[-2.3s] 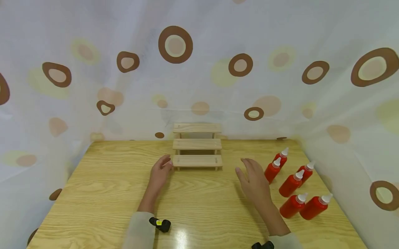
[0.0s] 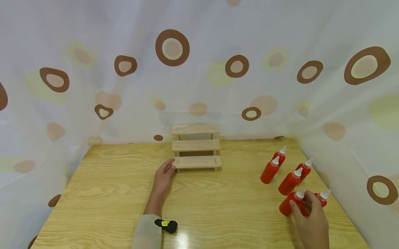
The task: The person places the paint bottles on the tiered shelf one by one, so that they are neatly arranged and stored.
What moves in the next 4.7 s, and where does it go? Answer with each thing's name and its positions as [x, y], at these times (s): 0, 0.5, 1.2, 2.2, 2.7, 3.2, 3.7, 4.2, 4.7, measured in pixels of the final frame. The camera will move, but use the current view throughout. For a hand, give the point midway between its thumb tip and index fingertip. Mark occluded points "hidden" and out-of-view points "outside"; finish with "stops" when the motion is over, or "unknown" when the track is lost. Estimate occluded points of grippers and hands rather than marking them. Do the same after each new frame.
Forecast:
red paint bottle with white nozzle: [291, 204] [289, 202] [265, 179] [224, 142] [212, 127] [206, 121] [197, 120] [191, 119] [188, 118]
right hand: [299, 192] [296, 190] [274, 168] [230, 132] [217, 117] [211, 111] [201, 110] [195, 108] [194, 109]

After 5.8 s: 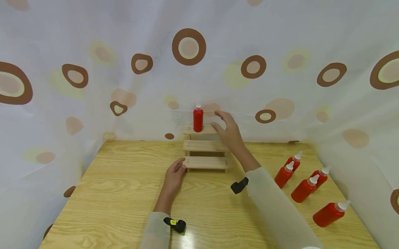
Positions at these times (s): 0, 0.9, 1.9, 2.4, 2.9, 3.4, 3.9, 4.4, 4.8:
red paint bottle with white nozzle: [329, 214] [329, 214] [331, 214] [331, 213] [324, 203] [300, 180] [268, 159] [246, 141] [232, 129]
right hand: [217, 118] [300, 169] [340, 202] [339, 202] [332, 192] [308, 170] [276, 148] [255, 130] [239, 119]

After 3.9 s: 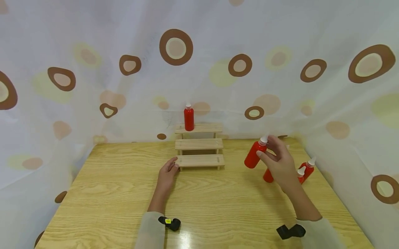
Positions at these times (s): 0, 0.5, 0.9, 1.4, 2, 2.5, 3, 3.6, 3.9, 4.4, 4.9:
red paint bottle with white nozzle: [256, 154] [235, 138] [221, 127] [208, 119] [206, 118] stops
right hand: [264, 143] [243, 127] [229, 117] [214, 110] [211, 108] [209, 108] [210, 108] [225, 115] [240, 127] [277, 154] [299, 167]

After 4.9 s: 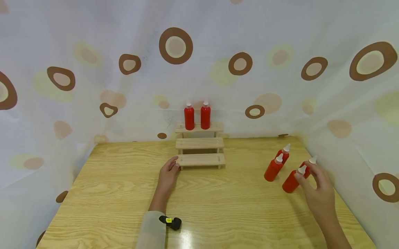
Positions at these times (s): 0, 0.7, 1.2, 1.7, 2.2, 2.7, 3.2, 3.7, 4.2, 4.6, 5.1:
red paint bottle with white nozzle: [292, 181] [294, 180] [292, 181] [277, 175] [252, 163] [226, 147] [204, 138] [193, 133] stops
right hand: [300, 165] [300, 170] [299, 170] [285, 167] [259, 153] [234, 139] [209, 129] [198, 124] [195, 124] [201, 123] [221, 128]

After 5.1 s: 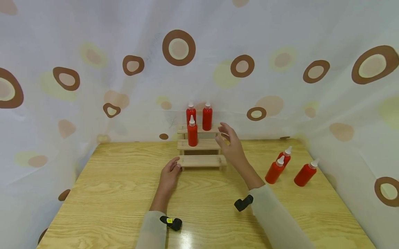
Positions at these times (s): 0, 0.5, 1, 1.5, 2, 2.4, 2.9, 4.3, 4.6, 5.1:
red paint bottle with white nozzle: [275, 171] [275, 171] [275, 171] [275, 172] [274, 172] [267, 166] [254, 156] [211, 135] stops
right hand: [223, 129] [256, 146] [283, 158] [280, 163] [278, 162] [272, 157] [260, 147] [217, 126] stops

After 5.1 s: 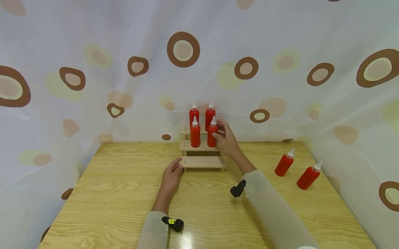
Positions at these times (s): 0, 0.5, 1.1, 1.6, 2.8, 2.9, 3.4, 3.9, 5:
red paint bottle with white nozzle: [309, 177] [309, 177] [309, 177] [309, 177] [309, 176] [308, 176] [299, 174] [272, 168] [218, 155]
right hand: [218, 127] [229, 129] [266, 144] [310, 163] [315, 169] [314, 168] [304, 166] [279, 161] [224, 146]

